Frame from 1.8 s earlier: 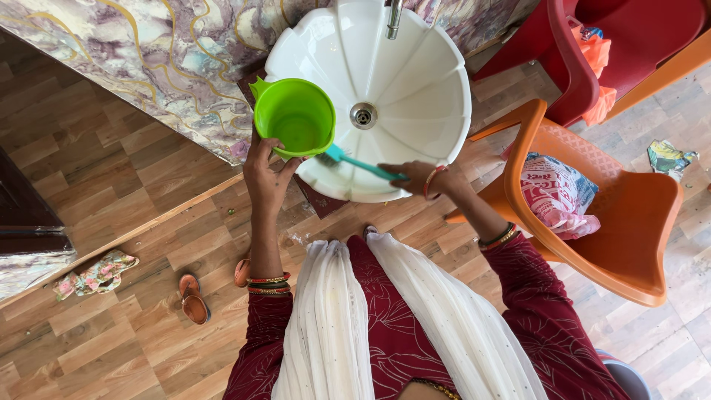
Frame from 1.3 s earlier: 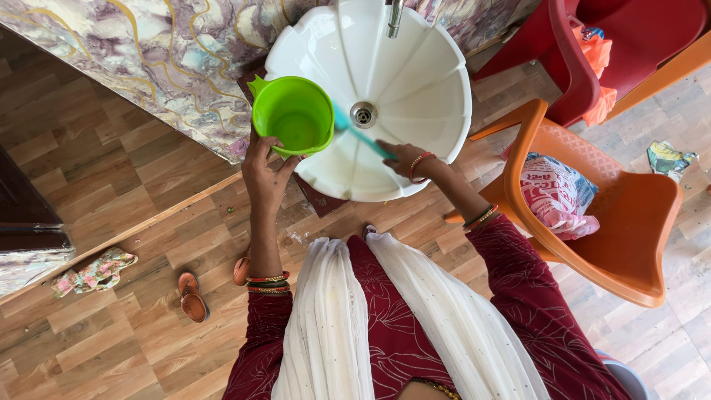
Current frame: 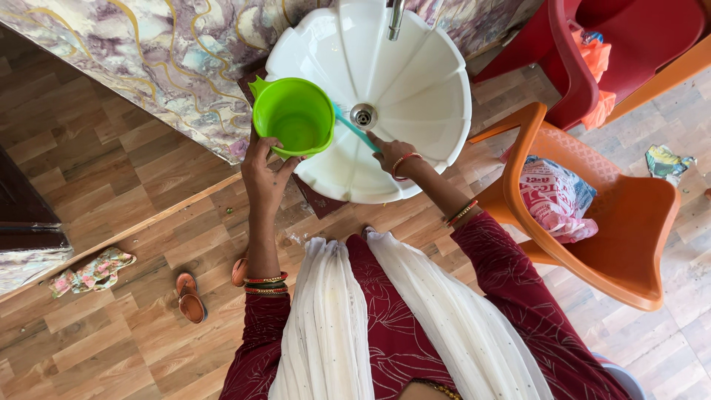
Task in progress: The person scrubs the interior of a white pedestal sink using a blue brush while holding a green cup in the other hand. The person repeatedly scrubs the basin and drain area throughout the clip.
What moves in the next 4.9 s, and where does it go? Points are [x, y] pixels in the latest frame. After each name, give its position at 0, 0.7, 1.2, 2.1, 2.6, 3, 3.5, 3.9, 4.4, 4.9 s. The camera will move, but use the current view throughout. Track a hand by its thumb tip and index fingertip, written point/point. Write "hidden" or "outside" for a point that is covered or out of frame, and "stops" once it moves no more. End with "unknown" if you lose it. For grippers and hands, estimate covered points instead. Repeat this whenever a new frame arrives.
turquoise blue scrub brush: [351, 126] [376, 126] [362, 147] [419, 119] [399, 148] [378, 159] [389, 120] [401, 94] [362, 103] [344, 113]
right hand: [379, 156]/[373, 132] [399, 157]/[396, 138] [390, 171]/[385, 149] [436, 152]/[437, 130] [431, 174]/[420, 156] [408, 190]/[401, 172] [411, 154]/[407, 133] [418, 131]/[418, 108] [391, 136]/[387, 114] [373, 143]/[367, 120]

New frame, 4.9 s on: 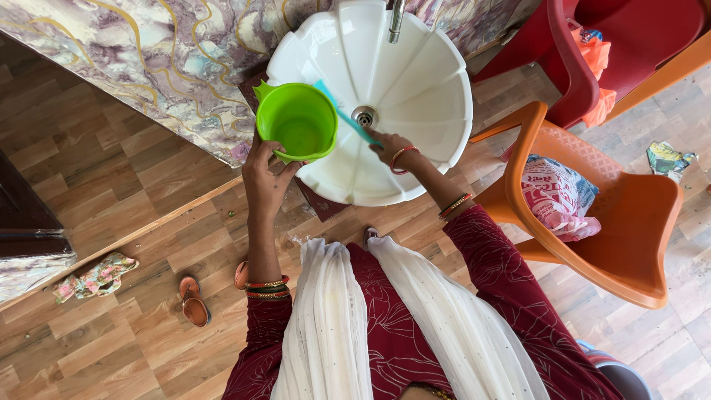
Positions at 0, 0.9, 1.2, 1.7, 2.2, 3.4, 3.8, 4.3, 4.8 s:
turquoise blue scrub brush: [344, 116] [398, 90] [345, 137] [390, 108] [416, 107] [425, 125] [378, 161] [372, 164] [396, 114]
right hand: [373, 145]/[367, 123] [408, 134]/[412, 111] [368, 165]/[363, 144] [402, 149]/[405, 125] [424, 149]/[428, 126] [439, 163]/[440, 141] [414, 188]/[407, 170] [408, 191]/[396, 172] [413, 152]/[411, 130]

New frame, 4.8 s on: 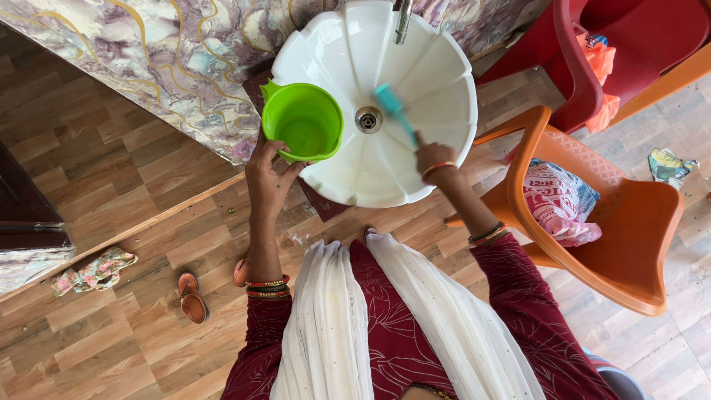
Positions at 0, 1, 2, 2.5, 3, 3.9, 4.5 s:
turquoise blue scrub brush: [400, 116] [369, 101] [367, 112] [397, 98] [388, 114] [391, 132] [403, 132]
right hand: [416, 154]/[415, 132] [393, 138]/[390, 115] [388, 150]/[388, 126] [408, 144]/[412, 121] [411, 150]/[410, 127] [411, 165]/[410, 143] [421, 169]/[419, 147]

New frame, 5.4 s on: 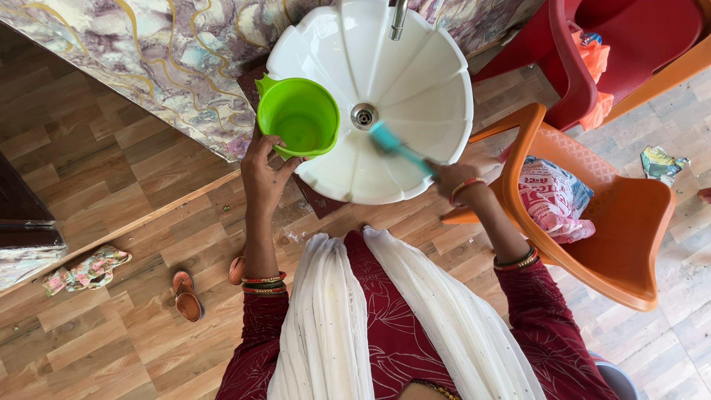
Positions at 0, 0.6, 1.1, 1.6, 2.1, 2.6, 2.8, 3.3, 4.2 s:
turquoise blue scrub brush: [401, 150] [377, 137] [354, 139] [349, 111] [377, 90] [403, 82] [352, 119] [395, 94] [353, 152]
right hand: [430, 178]/[425, 158] [405, 167]/[399, 147] [382, 163]/[376, 143] [376, 147]/[373, 123] [387, 135]/[391, 110] [408, 130]/[416, 106] [373, 156]/[370, 133] [406, 138]/[410, 114] [389, 174]/[379, 157]

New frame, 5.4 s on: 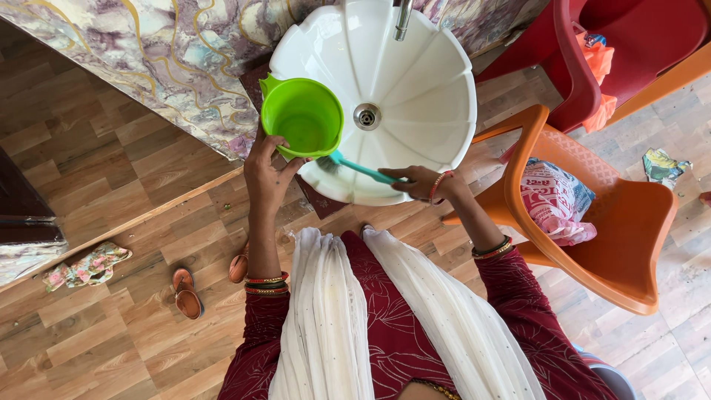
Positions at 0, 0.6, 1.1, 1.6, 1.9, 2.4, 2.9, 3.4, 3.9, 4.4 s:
turquoise blue scrub brush: [359, 168] [367, 168] [375, 164] [392, 132] [379, 132] [355, 134] [357, 106] [369, 101] [408, 90] [393, 104]
right hand: [398, 185]/[387, 170] [407, 188]/[396, 170] [412, 190]/[403, 169] [414, 169]/[411, 144] [405, 161]/[400, 138] [377, 155]/[372, 133] [383, 144]/[383, 118] [385, 145]/[386, 119] [416, 133]/[425, 107] [411, 142]/[413, 118]

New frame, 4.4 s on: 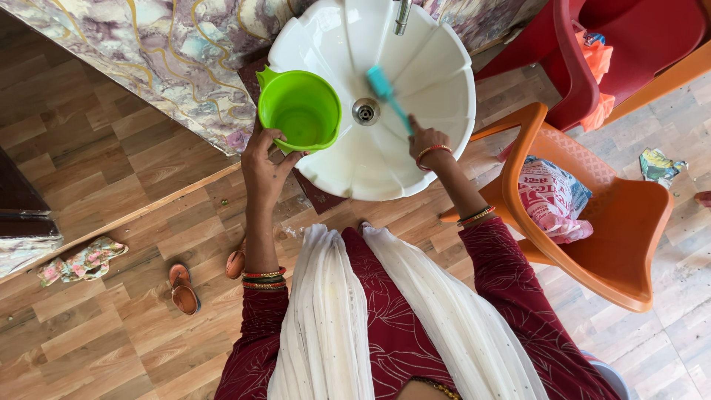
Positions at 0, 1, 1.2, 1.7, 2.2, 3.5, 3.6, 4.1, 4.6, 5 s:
turquoise blue scrub brush: [392, 100] [358, 161] [413, 120] [376, 152] [357, 161] [343, 141] [344, 126] [351, 95] [399, 73] [349, 108]
right hand: [410, 138]/[412, 114] [393, 185]/[383, 166] [430, 157]/[431, 132] [405, 176]/[398, 155] [388, 183]/[377, 164] [359, 153]/[353, 132] [363, 147]/[356, 125] [368, 132]/[367, 109] [398, 117]/[408, 94] [373, 145]/[367, 123]

